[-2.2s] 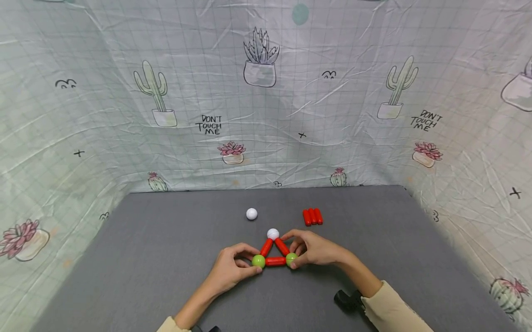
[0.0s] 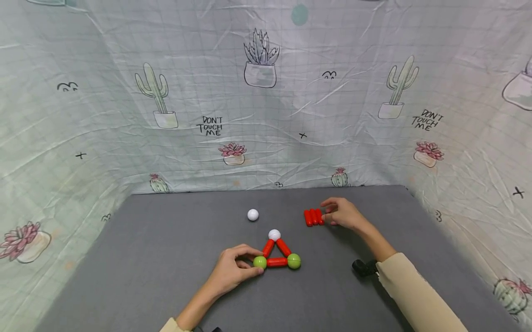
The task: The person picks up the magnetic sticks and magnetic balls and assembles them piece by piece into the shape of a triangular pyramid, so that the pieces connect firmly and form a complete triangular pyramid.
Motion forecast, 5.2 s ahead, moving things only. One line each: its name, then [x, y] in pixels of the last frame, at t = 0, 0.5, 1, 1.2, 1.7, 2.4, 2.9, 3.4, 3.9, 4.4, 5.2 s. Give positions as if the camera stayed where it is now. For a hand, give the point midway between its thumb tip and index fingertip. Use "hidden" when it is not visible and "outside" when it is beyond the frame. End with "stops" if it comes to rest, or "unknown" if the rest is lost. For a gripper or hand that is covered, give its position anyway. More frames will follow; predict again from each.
red magnetic stick: [320, 217] [319, 217] [321, 215] [322, 214] [320, 214] [298, 233] [292, 245] [288, 248] stops
right hand: [320, 212] [317, 215] [319, 214] [321, 214] [318, 213] [296, 234] [290, 246] [286, 249] [284, 248] [287, 247] [299, 228]

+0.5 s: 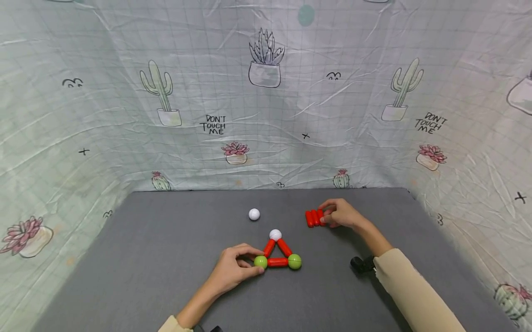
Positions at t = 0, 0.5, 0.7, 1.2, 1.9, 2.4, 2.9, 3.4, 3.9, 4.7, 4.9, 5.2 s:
red magnetic stick: [321, 218] [323, 216] [323, 215] [322, 215] [300, 233] [293, 245] [290, 248] stops
right hand: [319, 216] [321, 215] [322, 215] [320, 214] [298, 235] [292, 247] [287, 249] [286, 248] [288, 247] [300, 228] [306, 220] [314, 211]

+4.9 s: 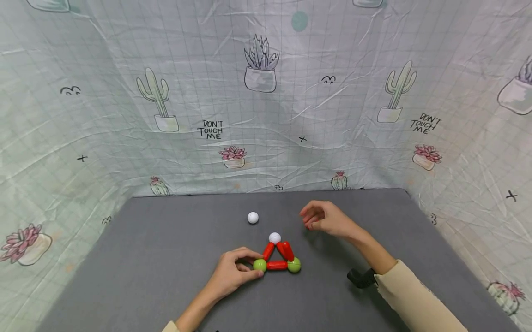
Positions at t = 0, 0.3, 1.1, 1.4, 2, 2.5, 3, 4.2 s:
red magnetic stick: [313, 219] [313, 219] [313, 220] [315, 220] [317, 219] [308, 213] [283, 219] [275, 231]
right hand: [304, 223] [312, 213] [311, 217] [312, 218] [315, 215] [306, 211] [280, 218] [272, 233]

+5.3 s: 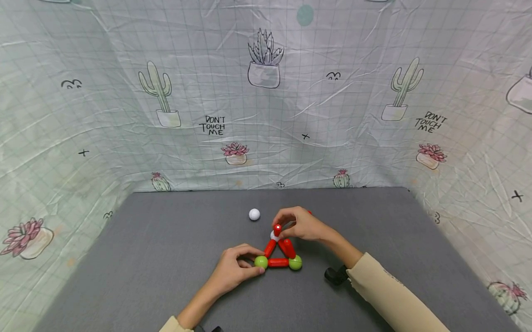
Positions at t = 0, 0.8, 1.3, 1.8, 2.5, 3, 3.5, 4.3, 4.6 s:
red magnetic stick: [310, 212] [310, 212] [309, 219] [310, 218] [311, 216] [302, 212] [285, 220] [265, 247] [264, 248]
right hand: [274, 234] [303, 209] [306, 214] [306, 216] [308, 215] [299, 210] [280, 219] [263, 245] [262, 248]

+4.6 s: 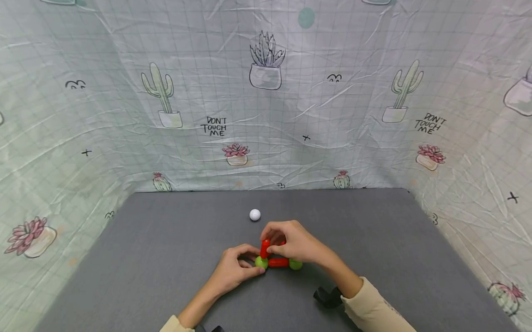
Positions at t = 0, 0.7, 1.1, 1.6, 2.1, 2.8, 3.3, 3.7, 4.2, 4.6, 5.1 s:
right hand: [263, 248] [264, 249] [265, 248] [276, 234] [286, 222] [281, 210] [261, 211] [255, 214] stops

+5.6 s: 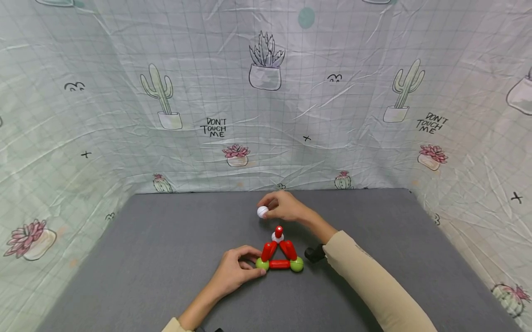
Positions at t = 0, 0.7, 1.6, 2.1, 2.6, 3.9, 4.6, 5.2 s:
white magnetic ball: [263, 212] [270, 208] [279, 223] [280, 226] [280, 226] [285, 238] stops
right hand: [259, 213] [266, 209] [275, 224] [275, 227] [279, 234] [282, 242] [279, 242] [274, 245]

